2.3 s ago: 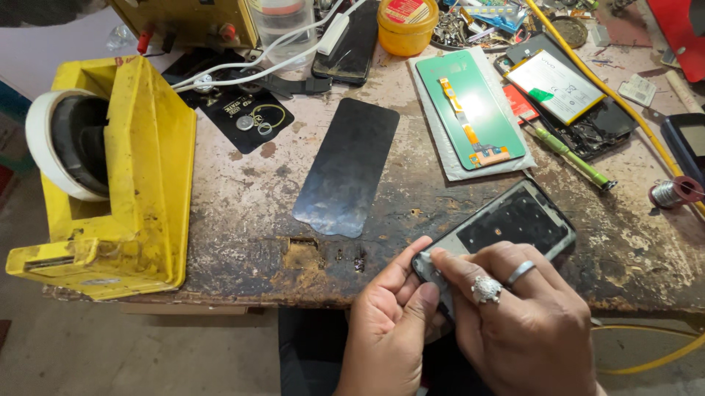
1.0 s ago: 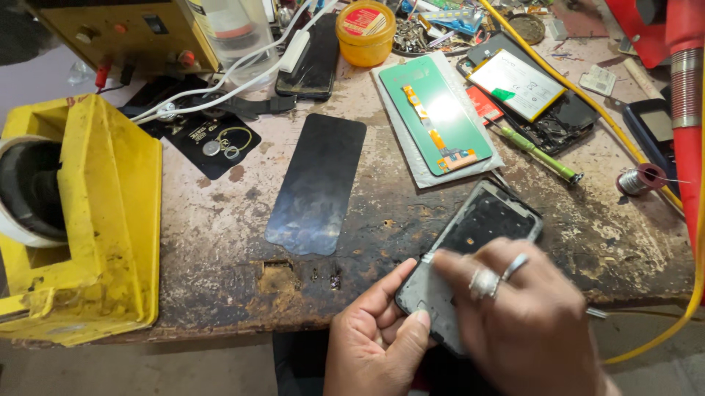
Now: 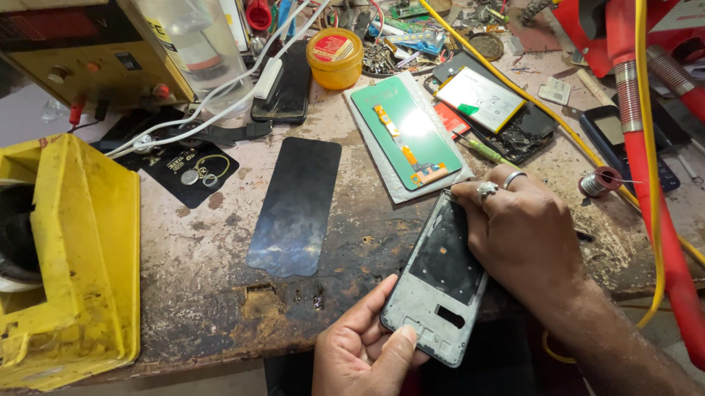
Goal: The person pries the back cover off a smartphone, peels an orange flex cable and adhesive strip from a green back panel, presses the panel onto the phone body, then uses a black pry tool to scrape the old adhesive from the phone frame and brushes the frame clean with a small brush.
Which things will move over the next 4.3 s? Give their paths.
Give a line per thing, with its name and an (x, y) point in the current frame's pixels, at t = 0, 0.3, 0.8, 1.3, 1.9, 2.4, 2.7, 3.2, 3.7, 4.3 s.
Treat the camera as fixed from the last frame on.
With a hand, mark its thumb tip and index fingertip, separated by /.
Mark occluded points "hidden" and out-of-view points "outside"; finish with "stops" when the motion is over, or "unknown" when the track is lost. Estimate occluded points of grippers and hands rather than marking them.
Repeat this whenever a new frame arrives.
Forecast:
grey and black phone frame: (443, 279) (442, 279) (439, 272) (447, 261) (430, 256) (323, 207) (370, 226) (370, 243) (393, 244) (397, 243)
black tweezers: (582, 235) (586, 249) (565, 269) (548, 327) (526, 243) (513, 197) (536, 220) stops
black phone screen panel: (294, 207) (294, 207) (294, 207) (294, 207) (294, 207) (294, 207) (294, 207) (294, 207) (281, 206) (278, 212)
left hand: (407, 330)/(395, 274) (406, 326)/(394, 274) (411, 326)/(399, 273) (415, 324)/(399, 271) (386, 319)/(371, 260) (262, 238)/(267, 202) (288, 232)/(310, 200) (266, 224)/(305, 185) (373, 273)/(308, 207) (262, 355)/(257, 349)
right hand: (464, 196)/(458, 191) (469, 199)/(469, 193) (446, 234)/(435, 223) (436, 329)/(404, 302) (521, 214)/(524, 185) (486, 195)/(498, 180) (485, 209)/(483, 177) (457, 254)/(467, 202) (464, 244)/(476, 204) (482, 234)/(484, 214)

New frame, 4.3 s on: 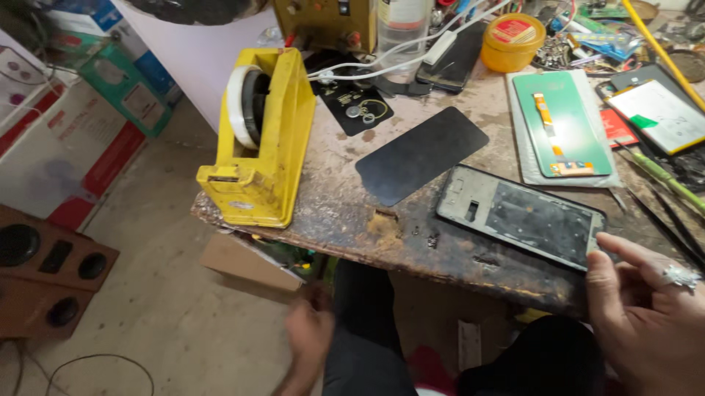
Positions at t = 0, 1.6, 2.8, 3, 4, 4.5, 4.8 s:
grey and black phone frame: (520, 218) (520, 218) (562, 218) (568, 206) (529, 169) (510, 144) (472, 126)
toothbrush with orange and white handle: hidden hidden (680, 262) (661, 256) (563, 198) (468, 229) (567, 255)
left hand: (327, 291)/(325, 285) outside/(295, 266) (466, 199)/(527, 182) (465, 195)/(530, 168) (439, 159)/(505, 144) (407, 131)/(487, 107) (404, 123)/(452, 92)
right hand: (596, 258)/(606, 239) (370, 362)/(375, 355) (585, 273)/(609, 287) (577, 264)/(594, 280) (565, 231)/(569, 201) (493, 272)/(488, 242) (579, 288)/(563, 255)

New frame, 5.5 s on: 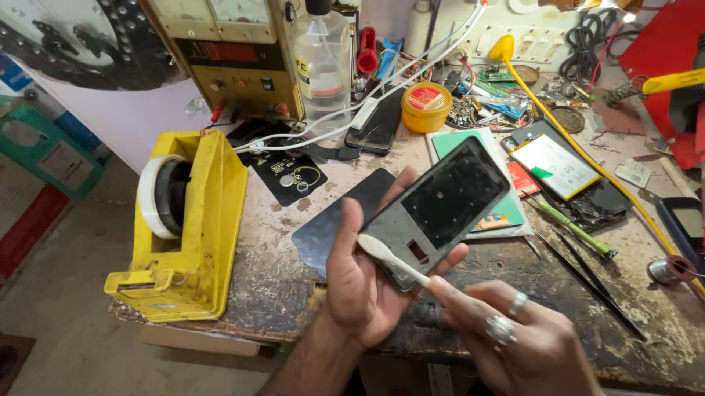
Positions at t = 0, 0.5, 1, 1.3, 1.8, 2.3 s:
grey and black phone frame: (434, 213) (434, 218) (433, 232) (437, 236) (411, 225) (414, 228)
toothbrush with orange and white handle: (425, 282) (496, 219) (516, 215) (459, 254) (515, 227) (561, 234)
left hand: (339, 201)/(410, 174) (408, 243)/(415, 187) (405, 257)/(415, 195) (398, 257)/(410, 201) (381, 250)/(389, 192) (377, 245)/(390, 195)
right hand: (466, 327)/(444, 290) (513, 252)/(508, 213) (527, 242)/(527, 214) (486, 285)/(469, 255) (527, 261)/(518, 221) (583, 275)/(579, 239)

